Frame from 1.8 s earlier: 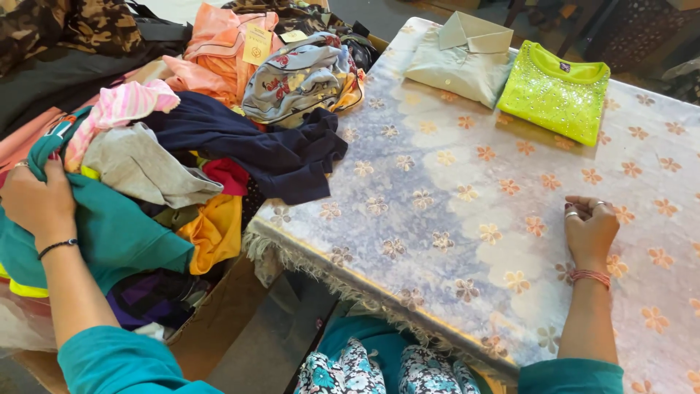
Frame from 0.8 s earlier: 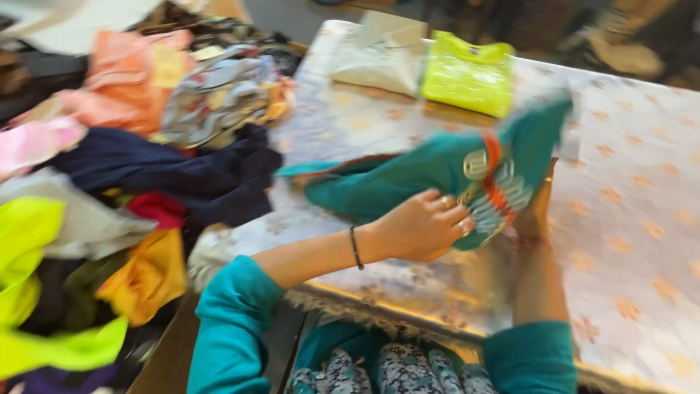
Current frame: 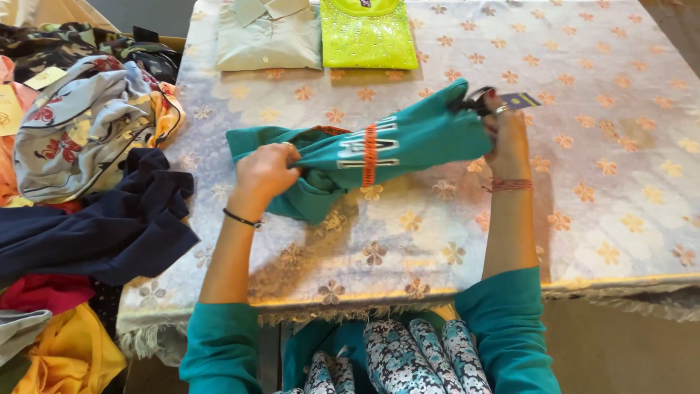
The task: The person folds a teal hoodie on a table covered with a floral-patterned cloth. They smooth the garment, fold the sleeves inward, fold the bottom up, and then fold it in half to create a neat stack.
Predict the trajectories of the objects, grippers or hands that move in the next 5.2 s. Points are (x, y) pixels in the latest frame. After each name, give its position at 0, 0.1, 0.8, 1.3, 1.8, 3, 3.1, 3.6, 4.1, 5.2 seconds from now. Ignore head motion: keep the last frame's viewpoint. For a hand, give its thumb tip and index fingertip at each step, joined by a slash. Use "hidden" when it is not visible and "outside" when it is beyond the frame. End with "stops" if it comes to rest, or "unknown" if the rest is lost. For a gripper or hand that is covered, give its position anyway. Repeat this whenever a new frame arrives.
teal hoodie with orange stripes: (366, 159) (360, 159) (333, 160) (421, 156) (349, 189) (344, 185) (345, 181) (341, 166) (334, 174) (340, 204)
left hand: (299, 168)/(297, 155) (293, 165)/(291, 155) (305, 187)/(292, 147) (220, 126)/(206, 112) (304, 142)/(291, 117) (257, 147)/(250, 137) (249, 141)/(242, 136) (257, 144)/(225, 114) (230, 187)/(195, 182) (187, 248)/(202, 246)
right hand: (490, 101)/(486, 104) (510, 101)/(508, 112) (416, 135)/(417, 119) (630, 114)/(674, 97) (477, 118)/(487, 118) (435, 191)/(441, 201) (464, 132)/(449, 140) (457, 128)/(465, 108) (419, 251)/(427, 208) (594, 259)/(576, 262)

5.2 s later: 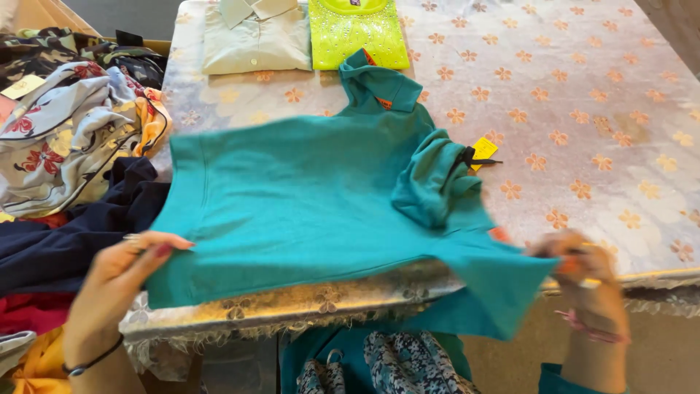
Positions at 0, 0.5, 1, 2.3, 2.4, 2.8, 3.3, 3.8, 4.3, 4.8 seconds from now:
teal hoodie with orange stripes: (328, 208) (337, 130) (471, 15) (339, 175) (338, 175) (339, 177) (341, 175) (348, 179) (354, 174) (336, 184)
left hand: (169, 257)/(186, 254) outside outside (230, 135)/(197, 128) (228, 143)/(195, 143) (215, 133)/(201, 132) (308, 149)/(282, 112) (315, 170)/(299, 140) (318, 164)/(301, 133) (346, 176)/(318, 141)

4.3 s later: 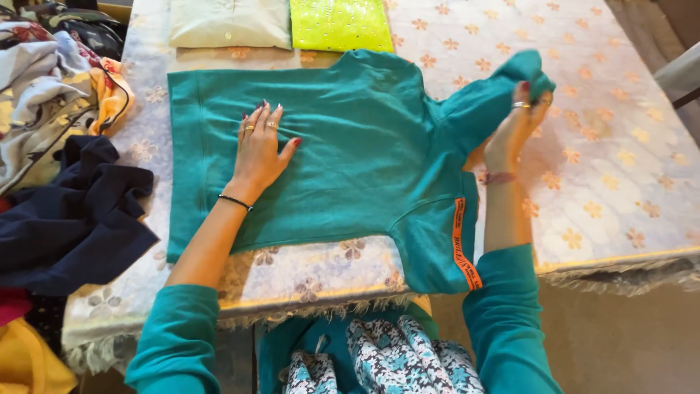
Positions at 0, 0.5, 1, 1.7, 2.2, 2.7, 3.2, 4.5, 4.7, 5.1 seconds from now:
teal hoodie with orange stripes: (334, 153) (316, 164) (317, 160) (318, 161) (317, 158) (315, 158) (316, 159) (315, 161) (308, 159) (293, 154)
left hand: (297, 141)/(279, 106) (326, 155)/(297, 116) (297, 139)/(300, 128) (302, 147)/(300, 136) (300, 148)/(301, 135) (293, 146)/(293, 131) (300, 124)/(287, 115) (348, 100)/(342, 77) (412, 84)/(402, 73) (408, 77)/(394, 75)
right hand: (524, 84)/(533, 76) (401, 129)/(403, 125) (411, 146)/(414, 114) (411, 131)/(409, 111) (420, 129)/(417, 124) (433, 128)/(427, 124) (413, 91)/(405, 74) (407, 152)/(425, 146) (401, 149)/(419, 143) (407, 153)/(423, 160)

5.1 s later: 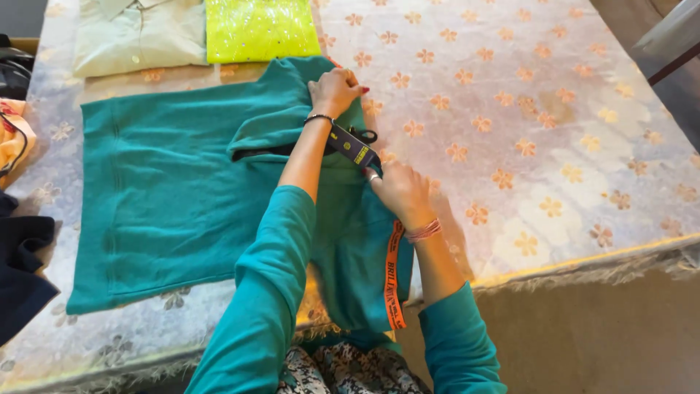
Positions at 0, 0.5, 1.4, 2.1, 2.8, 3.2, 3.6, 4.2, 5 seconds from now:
teal hoodie with orange stripes: (246, 186) (252, 185) (256, 195) (256, 197) (276, 172) (262, 176) (249, 170) (245, 175) (253, 165)
left hand: (366, 86)/(352, 86) (372, 121)/(374, 112) (290, 207)/(284, 161) (292, 204)/(286, 162) (231, 230)/(226, 229) (162, 261)/(165, 241) (135, 225)/(135, 213) (132, 229)/(131, 221) (120, 203)/(119, 199)
right hand: (366, 173)/(387, 177) (371, 170)/(394, 177) (398, 356)/(415, 285) (499, 388)/(517, 359) (396, 120)/(381, 102) (401, 121)/(395, 103) (370, 120)/(370, 100) (397, 101)/(408, 61) (380, 134)/(391, 131)

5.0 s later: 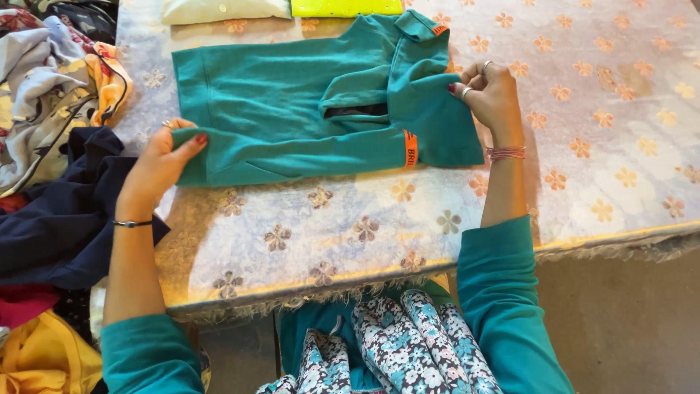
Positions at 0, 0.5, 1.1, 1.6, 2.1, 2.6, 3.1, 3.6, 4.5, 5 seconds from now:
teal hoodie with orange stripes: (328, 109) (320, 118) (331, 124) (328, 120) (337, 120) (339, 121) (342, 119) (346, 118) (364, 120) (357, 126)
left hand: (203, 139)/(200, 136) (202, 180)/(201, 178) (208, 180)/(204, 176) (198, 174)/(185, 173) (289, 184)/(282, 145) (226, 181)/(217, 167) (200, 148)/(191, 123) (349, 130)/(346, 92) outside (247, 164)/(242, 166)
right hand: (451, 87)/(463, 84) (456, 162)/(459, 149) (472, 148)/(475, 143) (482, 147)/(488, 140) (408, 179)/(406, 140) (411, 176)/(411, 138) (410, 177)/(415, 129) (400, 178)/(405, 137) (409, 182)/(416, 135) (413, 184)/(429, 144)

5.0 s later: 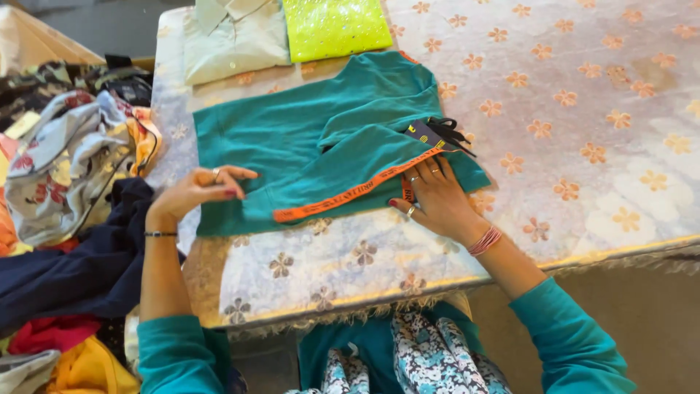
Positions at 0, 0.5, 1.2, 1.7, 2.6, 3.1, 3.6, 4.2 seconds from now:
teal hoodie with orange stripes: (334, 153) (322, 149) (323, 148) (323, 148) (323, 148) (318, 148) (322, 148) (343, 165)
left hand: (235, 198)/(232, 200) (260, 187)/(254, 185) (301, 165)/(286, 139) (334, 193)/(324, 146) (288, 164)/(262, 132) (223, 162)/(182, 159) (241, 196)/(233, 194) (249, 144)/(216, 124)
right hand: (393, 202)/(406, 162) (394, 196)/(403, 180) (391, 167)/(390, 141) (365, 174)/(368, 128) (409, 163)/(440, 119) (431, 149)/(471, 138) (440, 159)/(464, 150) (476, 112)/(490, 106)

